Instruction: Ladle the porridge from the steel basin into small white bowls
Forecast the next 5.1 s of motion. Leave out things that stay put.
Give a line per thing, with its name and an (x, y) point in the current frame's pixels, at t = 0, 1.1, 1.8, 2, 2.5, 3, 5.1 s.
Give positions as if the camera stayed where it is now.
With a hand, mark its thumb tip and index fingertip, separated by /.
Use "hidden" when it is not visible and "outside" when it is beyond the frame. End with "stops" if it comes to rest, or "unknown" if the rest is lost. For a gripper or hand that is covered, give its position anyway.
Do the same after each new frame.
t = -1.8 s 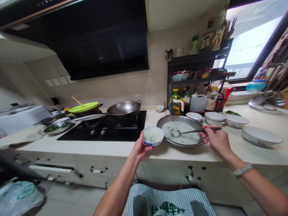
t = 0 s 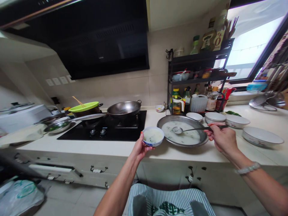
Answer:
small white bowl with blue pattern: (153, 136) (151, 135) (137, 133) (133, 134) (128, 131) stops
long-handled steel ladle: (197, 129) (172, 130) (200, 130) (200, 135) (201, 139) (202, 143) (166, 133)
left hand: (143, 132)/(150, 134) (142, 132)/(148, 133) (131, 133)/(134, 134) (128, 134)/(130, 135) (123, 130)/(126, 134) (118, 131)/(121, 134) (167, 130)/(167, 132)
right hand: (209, 127)/(208, 124) (183, 137)/(179, 133) (209, 132)/(211, 130) (210, 138)/(213, 136) (210, 141)/(214, 140) (213, 145)/(213, 145) (262, 135)/(267, 134)

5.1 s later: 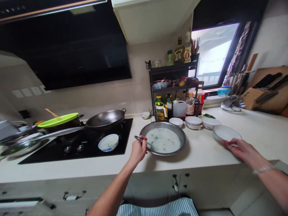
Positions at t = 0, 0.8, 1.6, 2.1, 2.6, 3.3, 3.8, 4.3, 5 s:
long-handled steel ladle: (146, 142) (145, 138) (145, 137) (149, 135) (156, 131) (162, 125) (166, 119) (180, 120) (153, 133)
white bowl with thin dark rim: (226, 135) (206, 155) (205, 155) (205, 155) (200, 139) (199, 134) (198, 129) (196, 131) (197, 136)
left hand: (147, 140)/(147, 141) (139, 137)/(142, 136) (142, 136)/(144, 135) (143, 133)/(146, 133) (150, 129)/(152, 128) (157, 122)/(160, 122) (162, 115)/(164, 115) (178, 121)/(181, 120) (151, 130)/(152, 131)
right hand: (228, 135)/(231, 134) (214, 165)/(217, 162) (212, 163)/(216, 159) (212, 163)/(214, 161) (205, 144)/(208, 145) (205, 136)/(205, 139) (204, 129)/(205, 133) (201, 130)/(201, 134) (202, 136)/(203, 139)

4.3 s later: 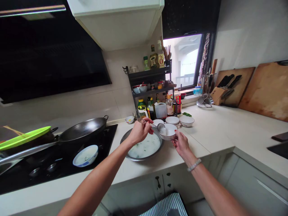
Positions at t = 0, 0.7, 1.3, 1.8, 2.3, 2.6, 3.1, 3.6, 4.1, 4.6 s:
long-handled steel ladle: (152, 124) (131, 139) (127, 142) (126, 139) (127, 137) (128, 134) (131, 133) (140, 126) (153, 140) (135, 134)
white bowl with thin dark rim: (168, 132) (167, 136) (167, 140) (168, 139) (174, 142) (173, 141) (173, 141) stops
left hand: (151, 125)/(153, 124) (129, 137)/(130, 137) (121, 140)/(124, 139) (120, 137)/(123, 136) (121, 135)/(125, 133) (122, 132)/(125, 131) (124, 130)/(128, 129) (135, 121)/(138, 122) (152, 144)/(156, 143) (128, 133)/(131, 131)
right hand: (175, 130)/(176, 133) (175, 136)/(176, 139) (174, 140)/(176, 142) (175, 140)/(177, 141) (180, 143)/(183, 144) (180, 143)/(183, 144) (180, 143)/(182, 144) (177, 141)/(179, 144) stops

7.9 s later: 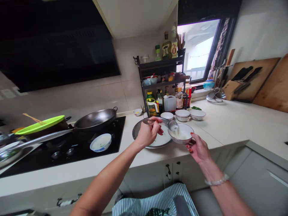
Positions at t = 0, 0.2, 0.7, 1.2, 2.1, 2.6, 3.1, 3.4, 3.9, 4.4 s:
long-handled steel ladle: (162, 124) (167, 130) (146, 127) (145, 134) (145, 128) (149, 125) (158, 123) (165, 124) (179, 135) (148, 126)
white bowl with thin dark rim: (181, 134) (182, 134) (186, 136) (189, 141) (188, 138) (187, 138) (187, 137) (188, 138) (188, 139) (187, 136)
left hand: (160, 123)/(162, 124) (167, 134)/(170, 134) (140, 126)/(142, 125) (144, 132)/(145, 132) (139, 126)/(141, 125) (143, 123)/(146, 122) (153, 121)/(155, 121) (162, 122)/(163, 122) (178, 140)/(183, 140) (144, 125)/(146, 125)
right hand: (190, 133)/(191, 136) (191, 134)/(191, 136) (195, 137)/(196, 139) (198, 142)/(199, 144) (196, 140)/(197, 142) (195, 139)/(196, 141) stops

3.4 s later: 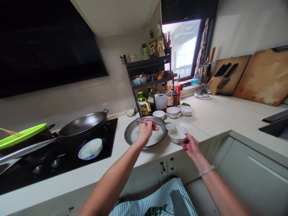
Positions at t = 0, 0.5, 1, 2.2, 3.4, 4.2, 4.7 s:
long-handled steel ladle: (156, 123) (169, 132) (139, 127) (136, 128) (137, 127) (139, 126) (152, 123)
left hand: (152, 121)/(154, 121) (169, 137)/(173, 137) (136, 126)/(137, 125) (129, 127)/(132, 125) (131, 125)/(133, 124) (133, 124)/(136, 123) (146, 120)/(149, 120)

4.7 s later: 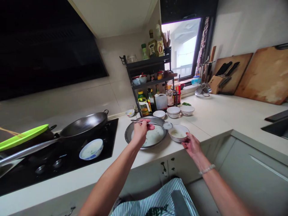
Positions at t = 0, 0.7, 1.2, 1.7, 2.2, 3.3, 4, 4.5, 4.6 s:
long-handled steel ladle: (152, 123) (168, 132) (138, 128) (137, 132) (135, 130) (136, 128) (137, 128) (144, 124) (148, 123)
left hand: (146, 121)/(149, 120) (167, 135)/(170, 134) (132, 127)/(134, 126) (132, 131)/(134, 130) (128, 128)/(131, 127) (129, 126)/(132, 125) (130, 126)/(133, 125) (137, 122)/(140, 121) (142, 121)/(144, 120)

